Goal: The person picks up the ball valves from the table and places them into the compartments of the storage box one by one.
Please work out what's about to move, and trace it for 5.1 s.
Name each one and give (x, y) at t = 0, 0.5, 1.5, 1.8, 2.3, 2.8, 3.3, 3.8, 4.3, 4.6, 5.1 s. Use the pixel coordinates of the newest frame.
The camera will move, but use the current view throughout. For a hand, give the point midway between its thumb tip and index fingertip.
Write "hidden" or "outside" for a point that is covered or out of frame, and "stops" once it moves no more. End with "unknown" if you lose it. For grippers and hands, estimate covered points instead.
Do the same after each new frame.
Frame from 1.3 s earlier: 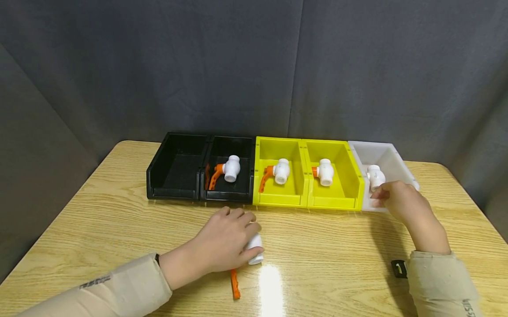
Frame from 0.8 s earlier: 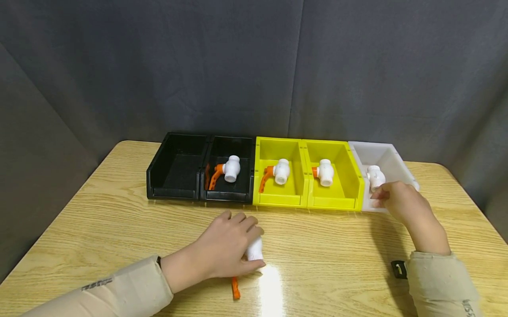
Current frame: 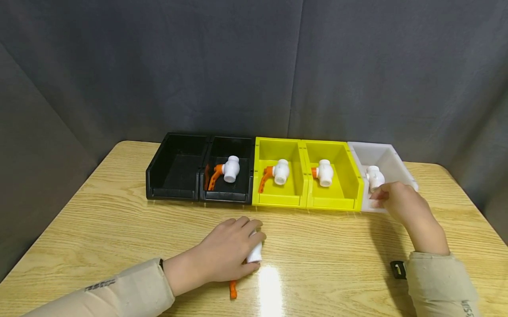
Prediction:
white ball valve with orange handle: (251, 249) (250, 248) (238, 246) (229, 243) (211, 231) (193, 222) (183, 209) (180, 196) (174, 179) (175, 171) (175, 162)
left hand: (263, 245) (261, 246) (250, 244) (242, 242) (222, 232) (205, 223) (194, 206) (191, 196) (186, 183) (187, 176) (188, 166)

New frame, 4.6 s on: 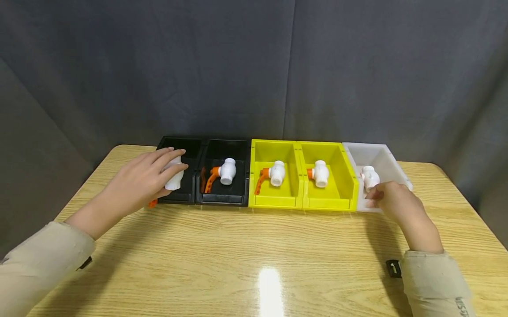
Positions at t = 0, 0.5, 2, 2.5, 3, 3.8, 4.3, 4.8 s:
white ball valve with orange handle: (171, 173) (171, 165) (180, 157) (183, 159) (184, 163) (182, 171) (182, 174) hidden
left hand: (184, 179) (184, 169) (193, 161) (195, 162) (194, 164) stops

